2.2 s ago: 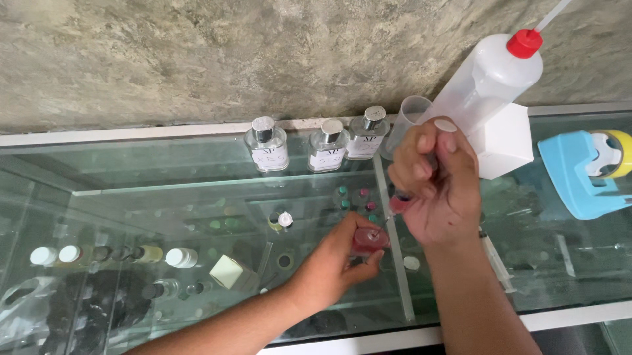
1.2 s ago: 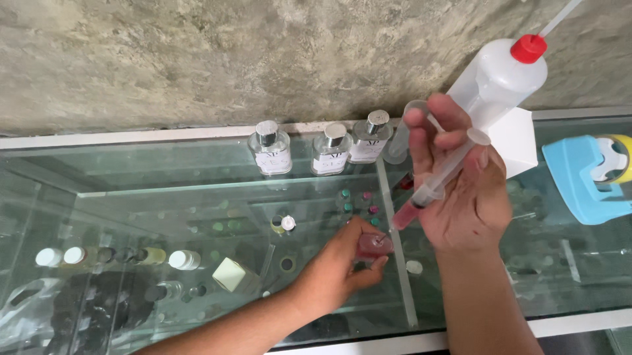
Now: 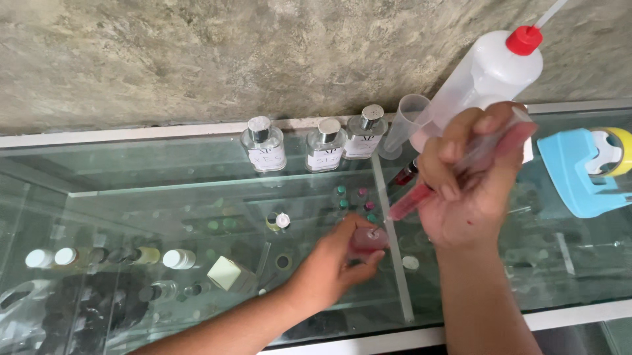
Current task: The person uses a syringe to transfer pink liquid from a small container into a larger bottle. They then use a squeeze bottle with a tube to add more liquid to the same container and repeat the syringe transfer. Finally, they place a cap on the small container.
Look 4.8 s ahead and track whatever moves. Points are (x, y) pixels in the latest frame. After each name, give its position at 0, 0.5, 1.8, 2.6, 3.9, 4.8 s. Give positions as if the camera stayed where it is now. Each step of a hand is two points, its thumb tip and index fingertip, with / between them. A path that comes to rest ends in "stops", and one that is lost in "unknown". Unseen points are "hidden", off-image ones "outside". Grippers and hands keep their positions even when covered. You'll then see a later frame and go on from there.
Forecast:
clear plastic syringe with needle: (447, 175) (431, 146) (439, 155) (441, 159) (451, 160) (450, 160)
right hand: (526, 131)/(477, 139) (456, 129)/(459, 69) (456, 131)/(493, 77) (448, 140)/(495, 87) (460, 142)/(502, 99) (460, 154)/(494, 116)

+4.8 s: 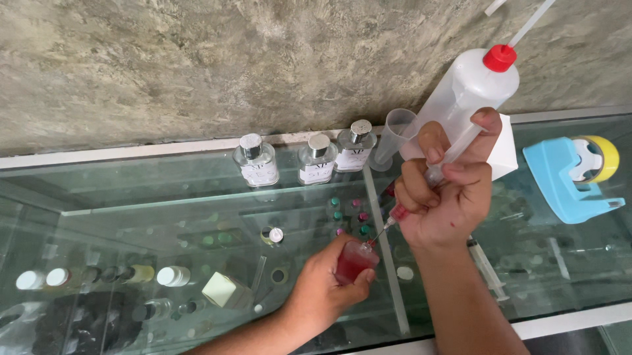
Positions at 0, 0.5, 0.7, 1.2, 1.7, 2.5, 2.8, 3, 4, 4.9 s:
clear plastic syringe with needle: (434, 175) (435, 177) (435, 177) (434, 178) (434, 186) (430, 194) (398, 180) (408, 177) (421, 184) (417, 189)
left hand: (371, 276)/(368, 264) (371, 275)/(366, 265) (371, 276)/(367, 264) (373, 277)/(366, 266) (373, 278)/(367, 266) (373, 272)/(370, 253) (371, 267)/(367, 251) (374, 270)/(370, 254) (375, 270)/(372, 255) (376, 277)/(376, 260)
right hand: (445, 168)/(474, 133) (490, 140)/(467, 137) (486, 142)/(465, 144) (473, 149)/(460, 152) (474, 158)/(462, 156) (487, 166)/(454, 156) (423, 154)/(397, 158) (435, 145)/(413, 152) (467, 144)/(417, 144) (459, 142)/(449, 151)

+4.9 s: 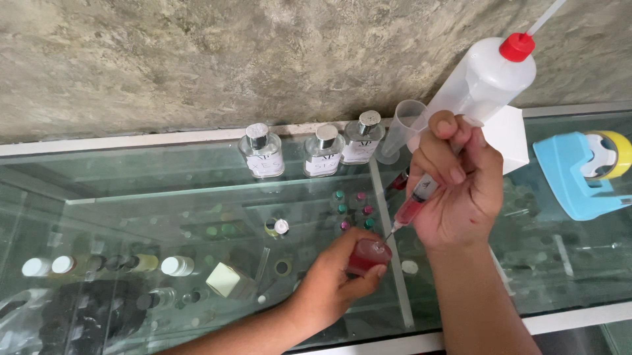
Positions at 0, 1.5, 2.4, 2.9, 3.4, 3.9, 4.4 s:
clear plastic syringe with needle: (429, 181) (434, 170) (451, 175) (448, 177) (448, 178) (445, 182) (440, 191)
right hand: (474, 133)/(463, 142) (469, 139)/(490, 79) (492, 145)/(514, 104) (522, 139)/(503, 127) (508, 137)/(490, 141) (498, 150)/(487, 151) (475, 164)/(484, 154)

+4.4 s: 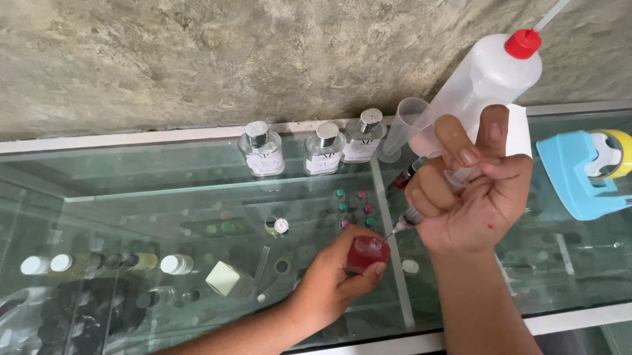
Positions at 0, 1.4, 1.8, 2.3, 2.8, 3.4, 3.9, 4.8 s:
clear plastic syringe with needle: (443, 190) (421, 166) (424, 166) (420, 185) (429, 182) (431, 180) (447, 176) (435, 172)
right hand: (479, 163)/(489, 153) (455, 138)/(424, 147) (465, 134)/(422, 131) (457, 140)/(449, 144) (477, 132)/(454, 140) (482, 131)/(467, 137) (517, 127)/(484, 138) (481, 135)/(478, 79)

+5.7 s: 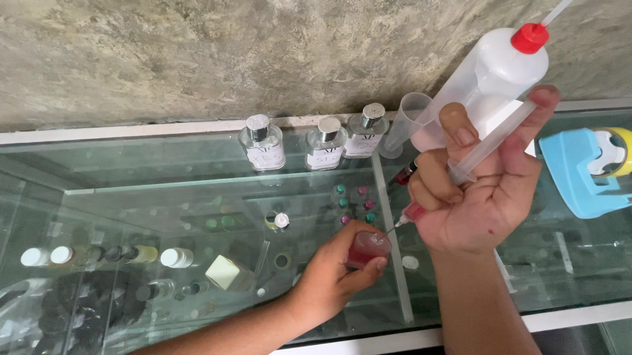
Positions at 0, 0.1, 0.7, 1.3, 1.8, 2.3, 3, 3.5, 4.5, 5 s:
small glass bottle of pink liquid: (368, 249) (369, 250) (369, 249) (369, 250) (368, 249) (368, 249) (364, 223) (355, 230) (349, 253) (351, 253)
clear plastic syringe with needle: (457, 173) (458, 173) (458, 174) (456, 178) (453, 181) (448, 188) (459, 193) (564, 270) (413, 272) (452, 260)
left hand: (384, 262)/(381, 248) (383, 261)/(381, 247) (385, 260)/(382, 247) (384, 261)/(382, 247) (386, 260)/(382, 247) (384, 260)/(381, 246) (382, 241)/(382, 221) (372, 251)/(365, 229) (366, 278)/(362, 260) (351, 299)/(344, 251)
right hand: (515, 133)/(527, 103) (514, 134)/(528, 108) (509, 141)/(514, 127) (526, 135)/(504, 145) (511, 143)/(501, 149) (495, 153)/(509, 151) (488, 183)/(502, 180) (580, 274)/(604, 263) (414, 304)/(399, 308) (458, 296)/(440, 297)

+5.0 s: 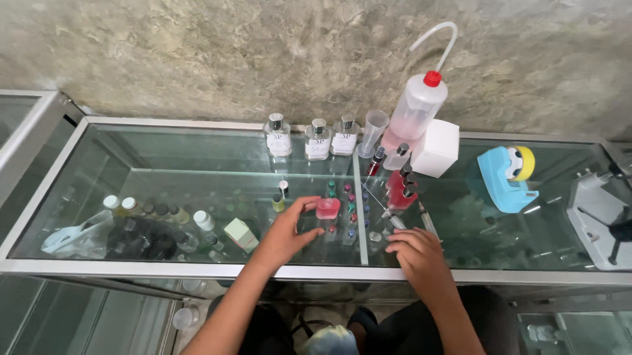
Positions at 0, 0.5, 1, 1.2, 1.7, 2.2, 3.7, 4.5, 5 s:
small glass bottle of pink liquid: (328, 208) (328, 208) (328, 208) (328, 208) (328, 208) (328, 208) (328, 211) (339, 216) (336, 215)
silver spray pump cap with dip tube: (283, 187) (283, 187) (281, 191) (296, 206) (352, 235) (359, 220) (363, 207) (350, 201) (344, 202)
left hand: (322, 231)/(320, 201) (294, 199)/(273, 177) (287, 198)/(282, 192) (305, 215)/(300, 199) (360, 237)/(356, 225) (332, 224)/(310, 184) (328, 217)/(327, 204) (341, 217)/(347, 203) (339, 216)/(342, 199)
right hand: (400, 249)/(389, 252) (340, 242)/(345, 215) (346, 240)/(341, 234) (350, 232)/(341, 234) (357, 229)/(349, 232) (368, 223)/(365, 216) (362, 212)/(364, 202) (347, 203)/(349, 193) (347, 204)/(344, 196)

